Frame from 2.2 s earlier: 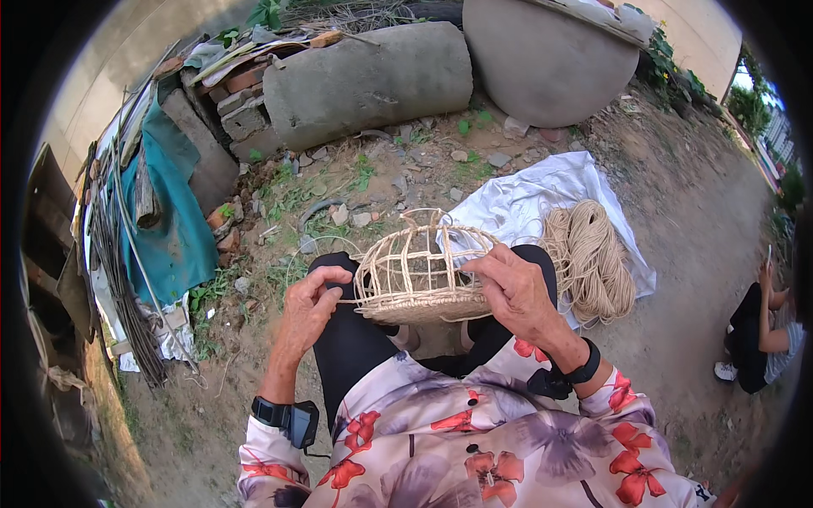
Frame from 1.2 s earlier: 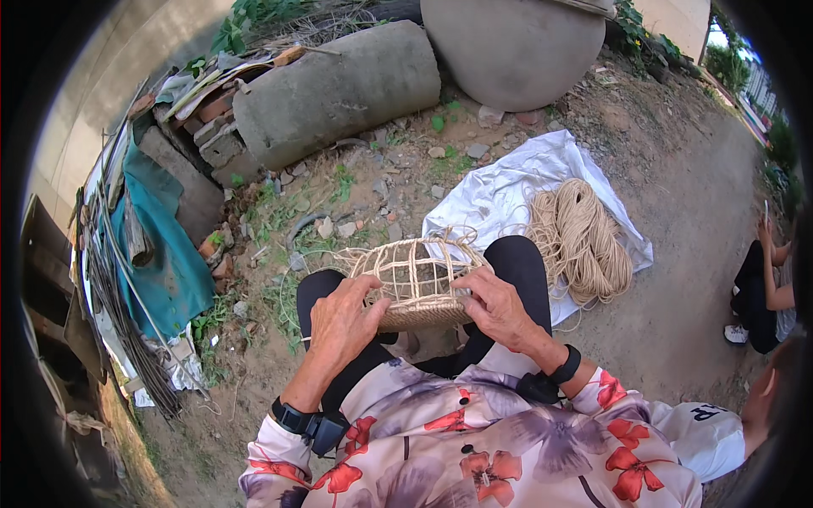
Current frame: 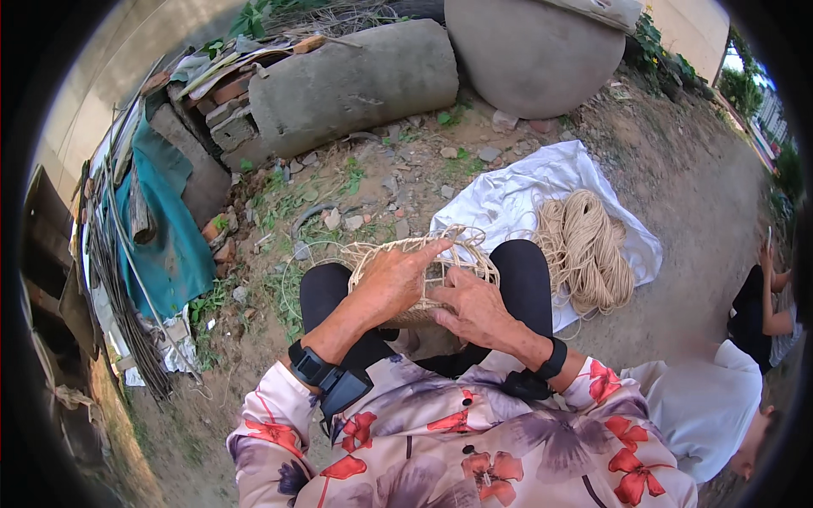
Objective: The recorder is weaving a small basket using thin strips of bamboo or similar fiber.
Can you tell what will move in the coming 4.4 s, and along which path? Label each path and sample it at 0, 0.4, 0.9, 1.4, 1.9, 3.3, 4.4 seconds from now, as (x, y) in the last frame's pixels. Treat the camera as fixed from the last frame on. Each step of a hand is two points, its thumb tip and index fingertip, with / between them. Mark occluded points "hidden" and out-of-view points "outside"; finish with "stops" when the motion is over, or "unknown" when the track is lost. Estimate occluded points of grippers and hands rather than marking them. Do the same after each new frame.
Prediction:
small woven fiber basket: (423, 276) (423, 276) (419, 278) (436, 274) (435, 289) stops
left hand: (419, 271)/(446, 243) (417, 287)/(426, 247) (377, 292)/(374, 289) (408, 296)/(406, 294) (355, 292)/(353, 289) (353, 297)/(354, 303) (358, 300)/(359, 306)
right hand: (439, 315)/(435, 301) (442, 316)/(436, 300) (443, 314)/(440, 293) (470, 315)/(462, 287) (429, 289)/(428, 280) (489, 274)/(487, 274) (485, 273)/(483, 271)

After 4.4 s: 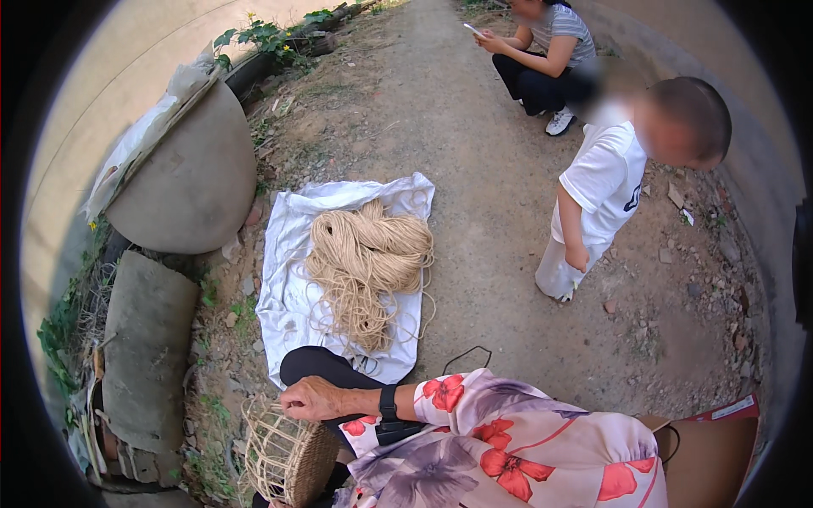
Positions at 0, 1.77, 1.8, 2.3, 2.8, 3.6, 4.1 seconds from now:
small woven fiber basket: (287, 453) (290, 457) (290, 457) (287, 454) (278, 458) (267, 470) (268, 469)
left hand: (275, 503)/(281, 505) outside outside outside/(281, 505) (280, 504)/outside (274, 480)/(257, 464) (276, 481)/(250, 460)
right hand: (291, 412)/(292, 410) (292, 413)/(294, 411) (292, 413)/(294, 411) (291, 414)/(293, 410) (280, 401)/(279, 401) (279, 454)/(287, 449) (278, 463)/(279, 455)

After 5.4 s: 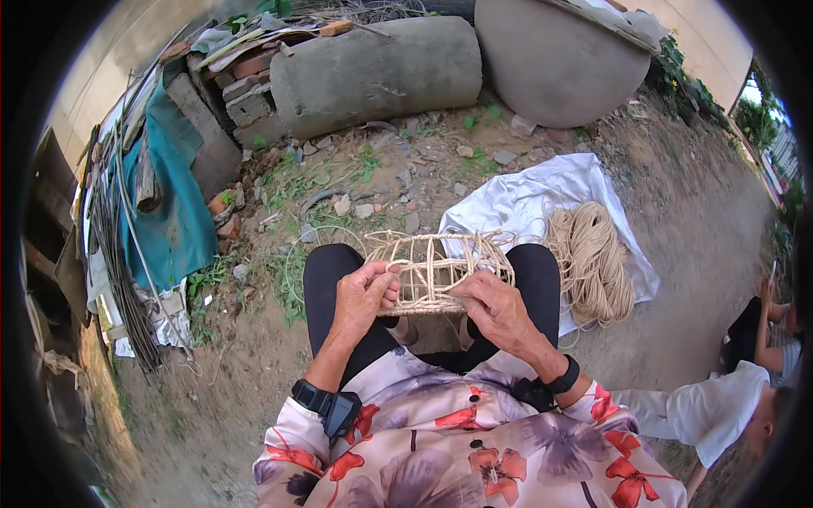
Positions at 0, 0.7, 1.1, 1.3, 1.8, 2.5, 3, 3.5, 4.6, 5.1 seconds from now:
small woven fiber basket: (434, 272) (458, 272) (458, 272) (459, 266) (468, 269) (444, 273) (441, 271) (442, 273) stops
left hand: (391, 275)/(397, 272) (394, 283)/(392, 282) (391, 277)/(385, 268) (394, 280)/(377, 265) (389, 283)/(391, 260) (388, 300)/(385, 286) (409, 300)/(412, 279) (406, 307)/(405, 302) (373, 290)/(361, 294) (347, 292)/(330, 290)
right hand: (468, 302)/(459, 292) (399, 281)/(404, 271) (391, 293)/(395, 281) (375, 295)/(378, 282) (385, 326)/(388, 295) (494, 293)/(492, 290) (487, 292)/(491, 292) (483, 295)/(477, 287) (482, 267)/(485, 261) (522, 272)/(525, 266)

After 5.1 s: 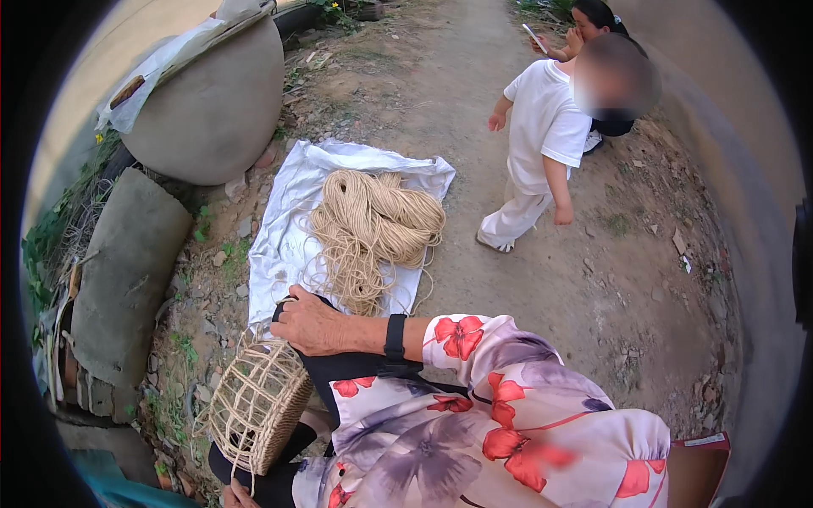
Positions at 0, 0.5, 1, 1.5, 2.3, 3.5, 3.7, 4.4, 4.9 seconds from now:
left hand: (237, 476)/(236, 481) (239, 461)/(234, 461) (236, 467)/(223, 462) (240, 459)/(230, 456) (239, 458)/(231, 456) (242, 460)/(230, 460) (246, 456)/(235, 455) (237, 490)/(226, 483) outside
right hand: (291, 338)/(286, 332) (293, 350)/(291, 341) (294, 349)/(293, 340) (289, 351)/(290, 343) (290, 351)/(290, 340) (301, 331)/(299, 329) (301, 330)/(298, 329) (305, 331)/(298, 325) (304, 328)/(299, 320)

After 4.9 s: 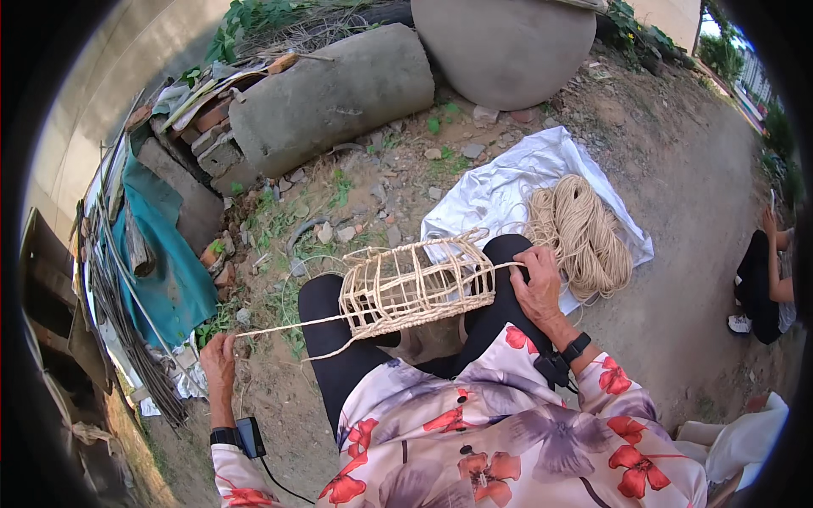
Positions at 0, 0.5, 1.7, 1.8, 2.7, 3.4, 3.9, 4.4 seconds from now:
left hand: (232, 338)/(230, 339) (341, 320)/(339, 323) (376, 326)/(389, 312) (382, 321)/(398, 305) (373, 328)/(379, 332) (380, 259)/(380, 234) (391, 295)/(388, 255) (372, 315)/(368, 304)
right hand: (517, 268)/(521, 260) (523, 269)/(525, 260) (431, 320)/(414, 295) (443, 309)/(425, 287) (467, 300)/(449, 288) (416, 336)/(415, 303) (415, 327)/(416, 305) (417, 304)/(420, 300)

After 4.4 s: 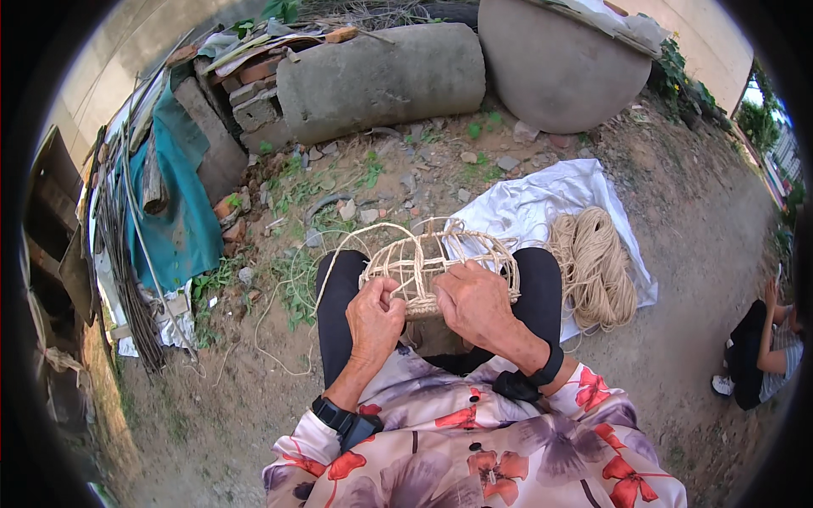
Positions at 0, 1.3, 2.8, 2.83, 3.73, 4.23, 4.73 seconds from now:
left hand: (393, 299)/(391, 287) (423, 291)/(426, 279) (431, 292)/(443, 252) (430, 293)/(438, 255) (415, 247)/(417, 246) (424, 281)/(428, 268) (440, 265)/(434, 264)
right hand: (442, 296)/(446, 292) (570, 255)/(581, 268) (457, 314)/(442, 296) (458, 314)/(443, 296) (429, 324)/(428, 299) (434, 319)/(443, 304) (505, 284)/(504, 266)

